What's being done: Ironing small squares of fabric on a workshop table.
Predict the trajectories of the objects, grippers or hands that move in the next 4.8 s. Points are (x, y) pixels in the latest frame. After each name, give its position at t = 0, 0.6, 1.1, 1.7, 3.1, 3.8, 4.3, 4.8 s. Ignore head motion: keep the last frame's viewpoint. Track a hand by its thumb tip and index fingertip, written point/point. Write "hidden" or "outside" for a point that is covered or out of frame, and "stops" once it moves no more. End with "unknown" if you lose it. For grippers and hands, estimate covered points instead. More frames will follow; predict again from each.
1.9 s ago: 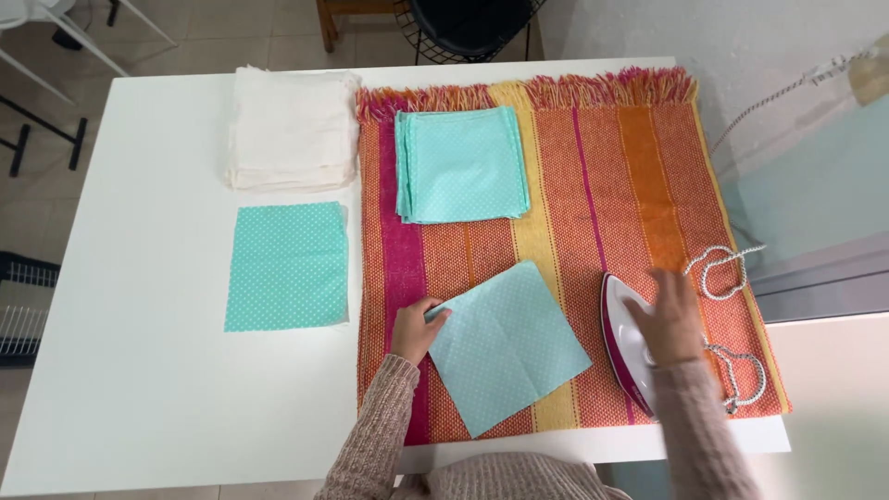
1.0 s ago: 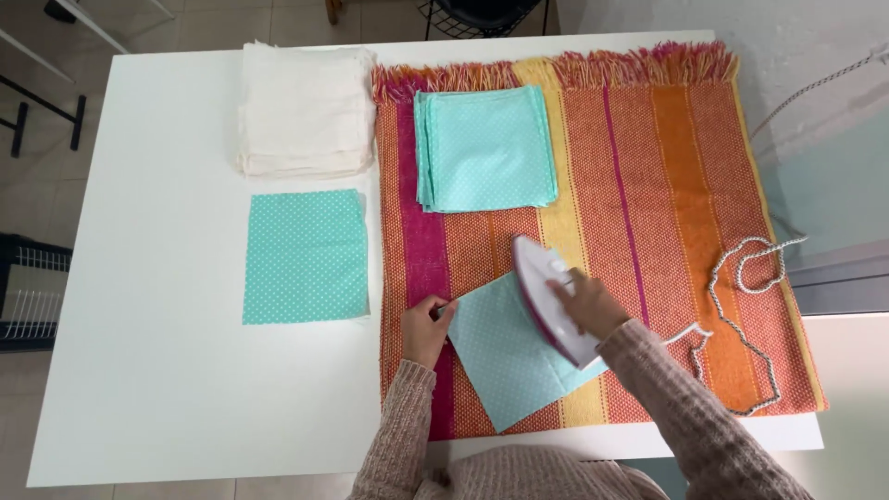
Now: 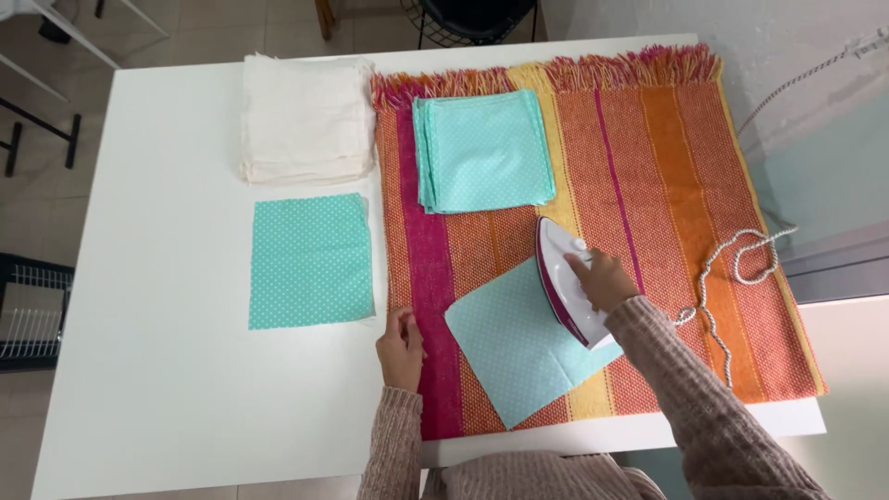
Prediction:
white and magenta iron: (572, 282) (494, 314) (488, 325) (538, 286) (550, 372) (590, 340) (537, 309) (488, 366)
left hand: (408, 319)/(411, 313) (403, 320)/(398, 301) (412, 313)/(411, 299) (485, 313)/(473, 283) (447, 314)/(444, 283) (449, 313)/(445, 283) (450, 316)/(443, 287) (407, 321)/(399, 299)
right hand: (561, 257)/(586, 263) (481, 297)/(506, 291) (472, 310)/(494, 306) (524, 265)/(552, 264) (535, 364)/(559, 366) (586, 324)/(617, 316) (525, 293)/(552, 291) (462, 364)/(487, 362)

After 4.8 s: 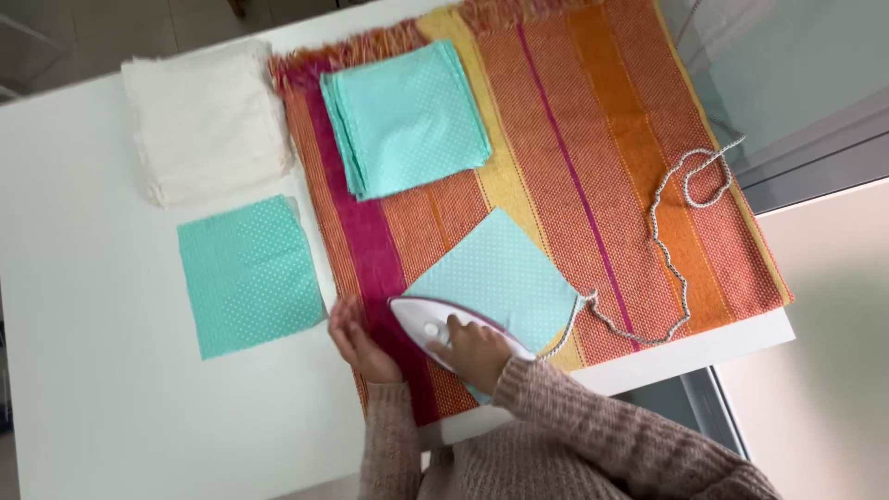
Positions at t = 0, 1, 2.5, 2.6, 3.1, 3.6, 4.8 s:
white and magenta iron: (454, 336) (479, 275) (635, 218) (635, 218) (635, 218) (635, 218) (578, 188)
pale mint dotted fabric square: (493, 303) (493, 303) (500, 323) (496, 313) (477, 285) stops
left hand: (350, 320)/(338, 297) (366, 318)/(361, 291) (416, 269)/(414, 263) (414, 265)/(407, 261) (408, 247)/(399, 236) (489, 208)/(491, 201) (489, 203)/(498, 195)
right hand: (424, 343)/(452, 332) (456, 260)/(485, 257) (539, 241)/(539, 229) (520, 233)/(520, 222) (508, 209)/(504, 197) (505, 203)/(503, 195) (578, 183)/(588, 163)

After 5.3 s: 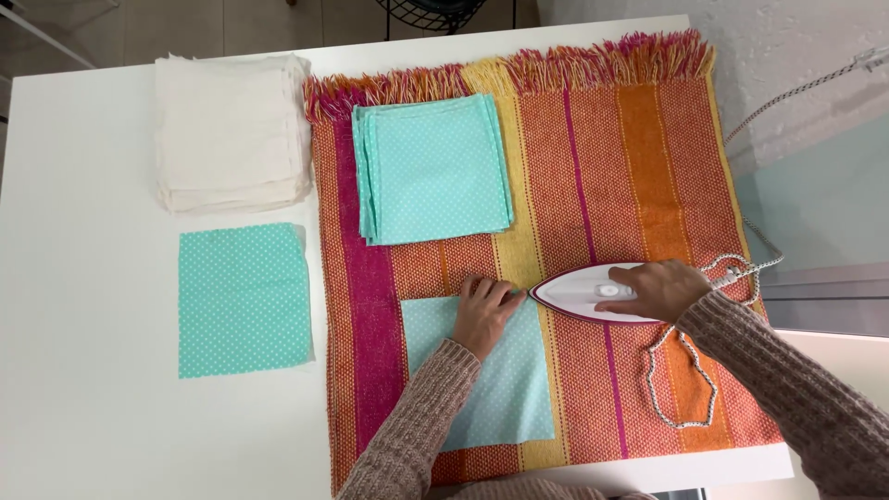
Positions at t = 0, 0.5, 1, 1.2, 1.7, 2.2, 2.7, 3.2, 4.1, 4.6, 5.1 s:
white and magenta iron: (601, 293) (588, 287) (569, 281) (559, 279) (545, 279) (526, 279) (504, 281) (488, 282) (446, 289) (445, 296) (442, 298)
left hand: (514, 294)/(521, 288) (492, 293)/(500, 289) (483, 294)/(490, 288) (476, 296)/(485, 286) (449, 299)/(457, 288) (410, 300)/(422, 295) (405, 304)/(416, 296) (398, 306)/(406, 300) (354, 333)/(357, 311) (366, 333)/(364, 342) (370, 335)/(369, 352)
right hand: (605, 306)/(619, 285) (592, 298)/(606, 277) (573, 293)/(585, 271) (565, 294)/(575, 269) (548, 292)/(559, 270) (524, 290)/(542, 270) (499, 291)/(520, 272) (482, 294)/(504, 272) (434, 303)/(451, 275) (429, 307)/(444, 282) (426, 310)/(442, 288)

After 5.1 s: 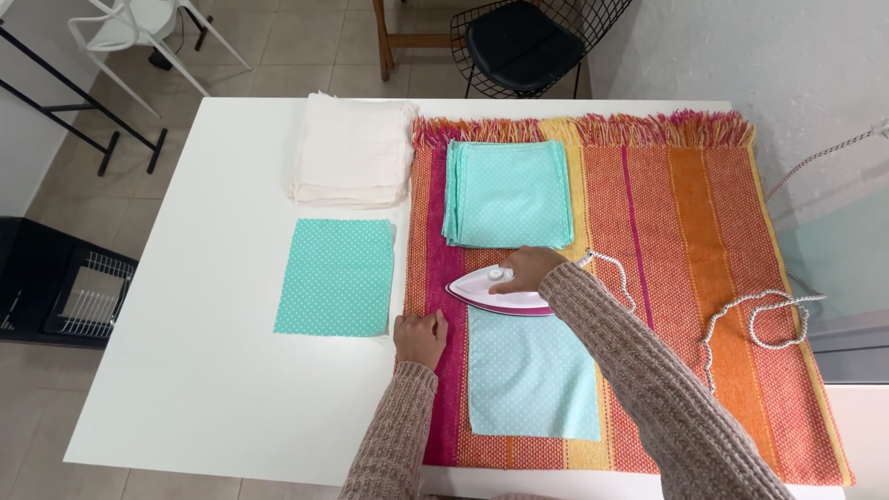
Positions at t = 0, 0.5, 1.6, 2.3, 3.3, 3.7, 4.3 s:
white and magenta iron: (506, 290) (506, 290) (504, 289) (504, 287) (569, 303) (606, 303) (493, 295)
left hand: (441, 313)/(435, 331) (439, 314)/(435, 331) (438, 313)/(435, 329) (439, 313)/(434, 329) (496, 323)/(479, 292) (497, 323)/(478, 292) (430, 317)/(414, 289)
right hand: (494, 292)/(506, 281) (494, 291)/(507, 280) (493, 290)/(507, 280) (485, 288)/(504, 278) (552, 290)/(572, 284) (590, 288)/(611, 283) (479, 295)/(498, 280)

